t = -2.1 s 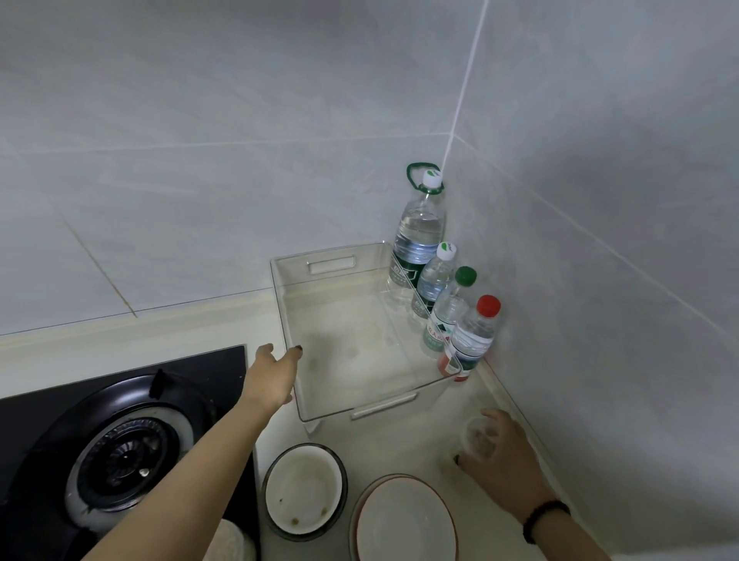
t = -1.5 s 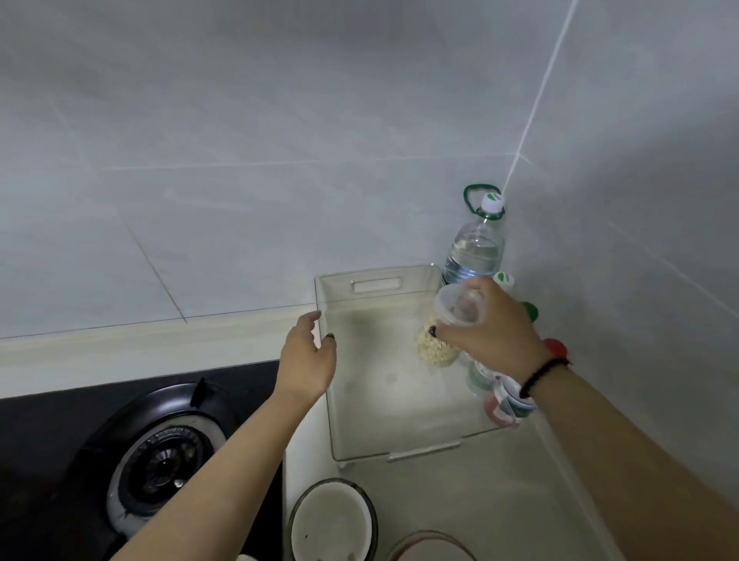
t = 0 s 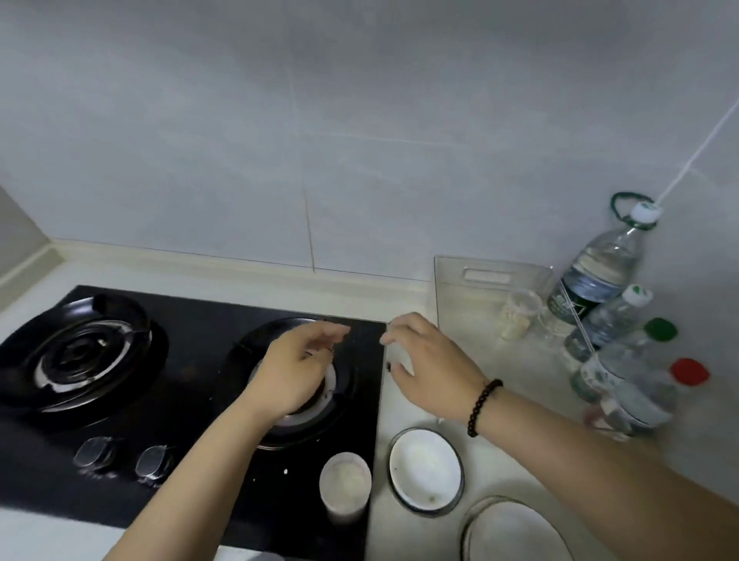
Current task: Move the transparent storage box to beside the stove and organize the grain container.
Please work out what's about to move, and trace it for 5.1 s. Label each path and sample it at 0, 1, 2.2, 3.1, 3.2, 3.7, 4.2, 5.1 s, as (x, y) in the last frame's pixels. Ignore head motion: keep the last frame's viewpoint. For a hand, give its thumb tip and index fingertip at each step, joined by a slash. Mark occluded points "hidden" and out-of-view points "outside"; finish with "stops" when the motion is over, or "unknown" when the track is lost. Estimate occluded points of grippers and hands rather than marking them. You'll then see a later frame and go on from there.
clear lidded jar of oats: (345, 487) (334, 495) (495, 303) (485, 309) stops
clear lidded jar of oats: hidden outside (423, 325) (457, 301) (458, 300) (470, 293) (456, 312) (455, 303)
left hand: (319, 352)/(350, 329) outside/(210, 495) (438, 329)/(405, 284) (473, 310)/(442, 267) (477, 308)/(446, 265) (476, 293)/(442, 274) (390, 314)/(389, 299) (314, 374)/(324, 359)
right hand: (392, 358)/(381, 337) (328, 511)/(306, 456) (495, 304)/(518, 269) (493, 296)/(497, 259) (490, 316)/(488, 268) (458, 317)/(475, 283) (438, 323)/(462, 316) (441, 332)/(437, 324)

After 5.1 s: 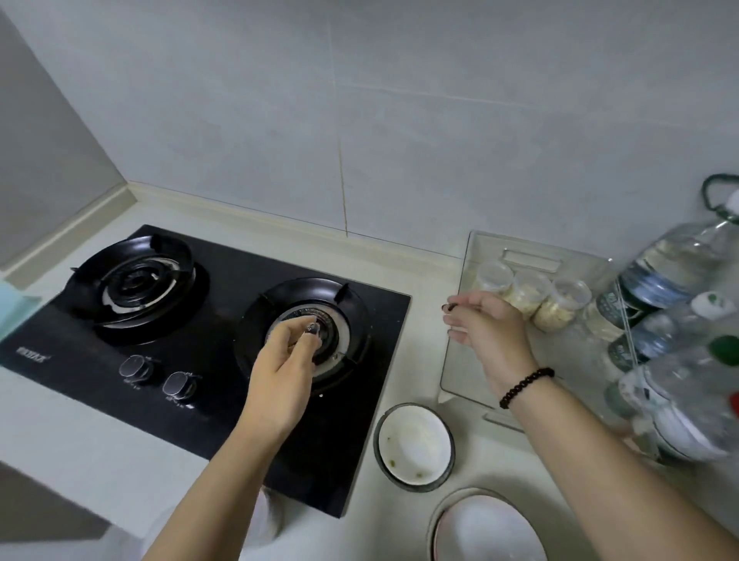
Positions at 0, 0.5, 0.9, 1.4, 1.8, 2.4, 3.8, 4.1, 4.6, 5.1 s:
clear lidded jar of oats: hidden (169, 545) (167, 544) (191, 461) (364, 344) (544, 313) (588, 317) stops
lidded jar with gray contents: (261, 517) (219, 530) (217, 528) (291, 457) (474, 378) (627, 359) (577, 360) (547, 315) (526, 311) (537, 305)
left hand: (310, 330)/(323, 318) (155, 421)/(172, 401) outside/(200, 485) (202, 502)/(218, 435) (376, 382)/(377, 317) (565, 336)/(539, 301) (540, 326)/(541, 304) (507, 315)/(518, 300) (478, 314)/(498, 298) (472, 325)/(486, 309)
right hand: (455, 311)/(449, 302) outside/(218, 473) (219, 546)/(212, 472) (285, 471)/(315, 398) (452, 392)/(504, 326) (582, 367)/(632, 333) (545, 372)/(580, 335) (525, 332)/(550, 297) (512, 334)/(531, 298) (513, 326)/(520, 304)

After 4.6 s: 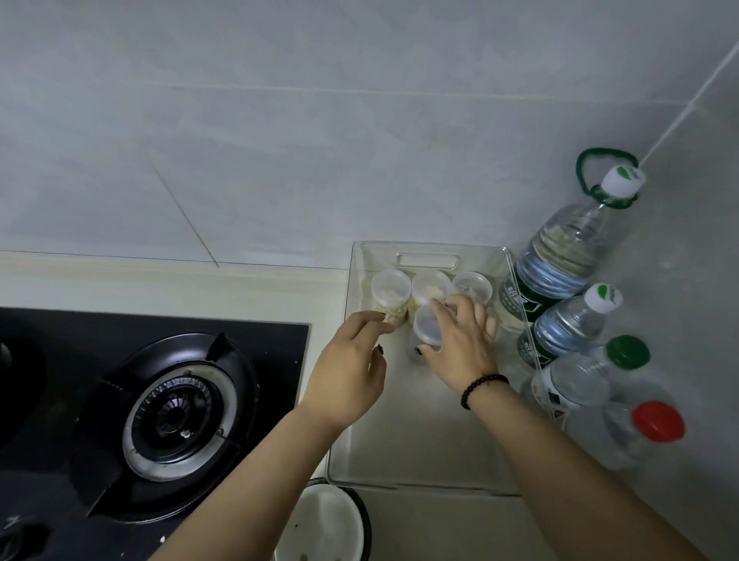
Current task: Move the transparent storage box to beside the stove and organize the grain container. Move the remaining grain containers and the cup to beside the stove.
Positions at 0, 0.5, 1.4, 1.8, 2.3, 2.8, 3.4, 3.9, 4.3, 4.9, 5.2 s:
left hand: (371, 352)/(390, 328) (356, 386)/(368, 363) outside unknown
right hand: (420, 352)/(433, 307) (410, 363)/(414, 334) outside unknown

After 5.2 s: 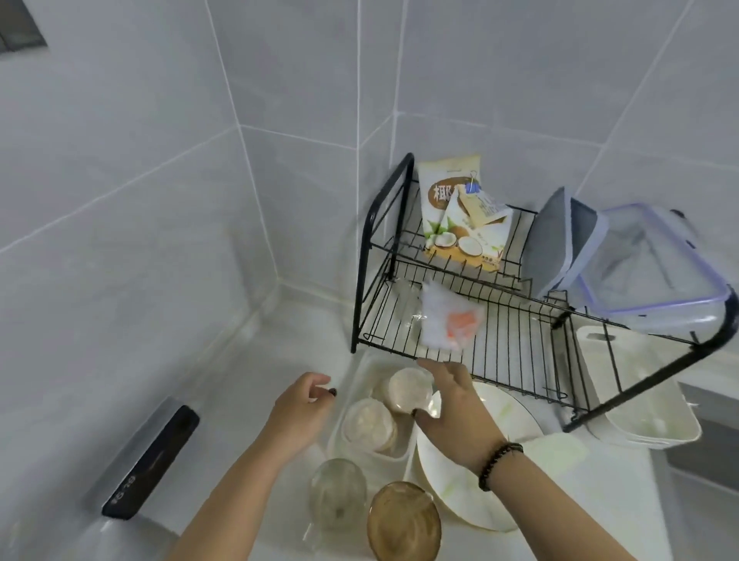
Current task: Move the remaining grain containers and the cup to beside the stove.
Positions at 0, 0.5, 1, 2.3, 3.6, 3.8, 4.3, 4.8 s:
clear lidded jar of oats: (369, 426) (372, 427) (364, 372) (274, 384) (594, 516) outside hidden hidden
clear lidded jar of oats: (406, 390) (401, 389) (472, 376) (340, 382) (648, 533) outside hidden hidden
amber glass cup: (404, 523) (404, 523) (404, 523) (404, 523) outside outside hidden hidden
left hand: (331, 392)/(333, 378) (353, 442)/(386, 399) (366, 388)/(365, 359) (263, 351)/(336, 363) (566, 454)/(708, 554) outside unknown
right hand: (419, 412)/(415, 359) (397, 402)/(401, 352) (456, 374)/(499, 329) outside/(382, 457) outside outside unknown

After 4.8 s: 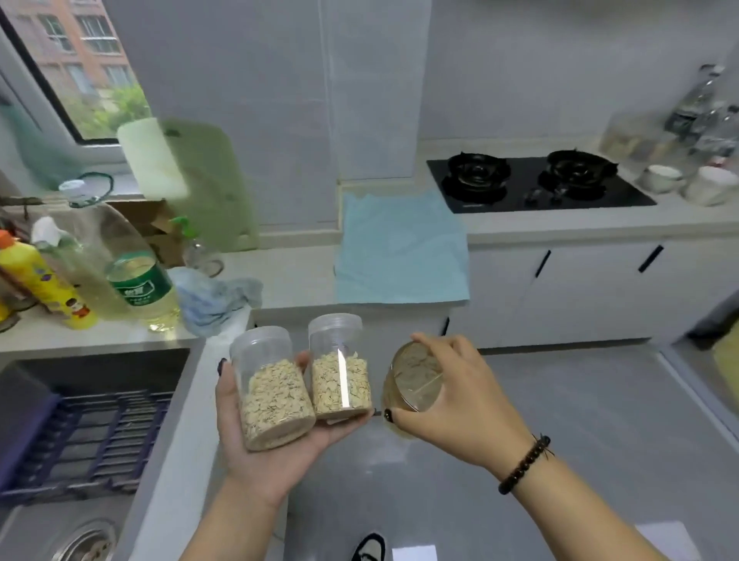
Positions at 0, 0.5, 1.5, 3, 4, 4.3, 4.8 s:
clear lidded jar of oats: (271, 387) (425, 244) (615, 185) (685, 123) (629, 110) (641, 108) (669, 104)
clear lidded jar of oats: (339, 367) (471, 247) (651, 186) (704, 120) (644, 108) (655, 105) (681, 100)
amber glass cup: (413, 383) (524, 282) (703, 215) (659, 205) (626, 183) (626, 186) (633, 181)
left hand: (238, 362)/(315, 362) (409, 220)/(453, 235) (601, 169)/(636, 179) (666, 116)/(699, 115) (617, 102)/(638, 104) (627, 102)/(651, 99) (659, 94)/(672, 97)
right hand: (388, 409)/(407, 327) (503, 280)/(534, 240) (694, 207)/(715, 179) (672, 197)/(663, 181) (638, 171)/(632, 156) (641, 174)/(631, 157) (661, 165)/(642, 146)

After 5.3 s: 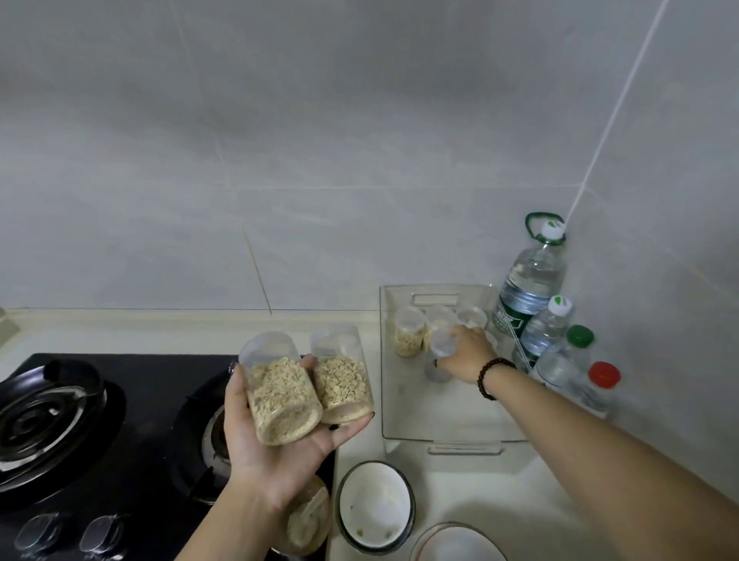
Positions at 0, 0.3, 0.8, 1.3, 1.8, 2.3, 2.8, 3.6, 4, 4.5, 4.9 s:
lidded jar with gray contents: (440, 352) (440, 352) (435, 369) (427, 410) (427, 410) (427, 410) (427, 410) (427, 410) (424, 400) (477, 385) hidden
clear lidded jar of oats: (279, 389) (300, 358) (315, 357) (318, 353) (339, 338) (362, 330) (415, 337) (414, 351) stops
clear lidded jar of oats: (342, 375) (356, 346) (368, 348) (371, 349) (411, 353) (446, 345) (444, 354) stops
left hand: (246, 357)/(317, 360) (276, 323)/(336, 332) (294, 324)/(350, 333) (298, 318)/(355, 335) (329, 302)/(370, 329) (362, 301)/(360, 307) (434, 341)/(412, 333) (431, 330)/(411, 314) (378, 356)/(374, 344) (340, 372)/(346, 362) (291, 417)/(295, 401)
right hand: (435, 362)/(449, 333) (429, 356)/(446, 326) (424, 373)/(443, 337) (412, 353)/(421, 335) (409, 321)/(422, 309) (435, 346)/(443, 324) (434, 352)/(447, 335) (453, 357)/(457, 336) (418, 415)/(423, 385) (482, 389)/(483, 363) (453, 373)/(453, 349)

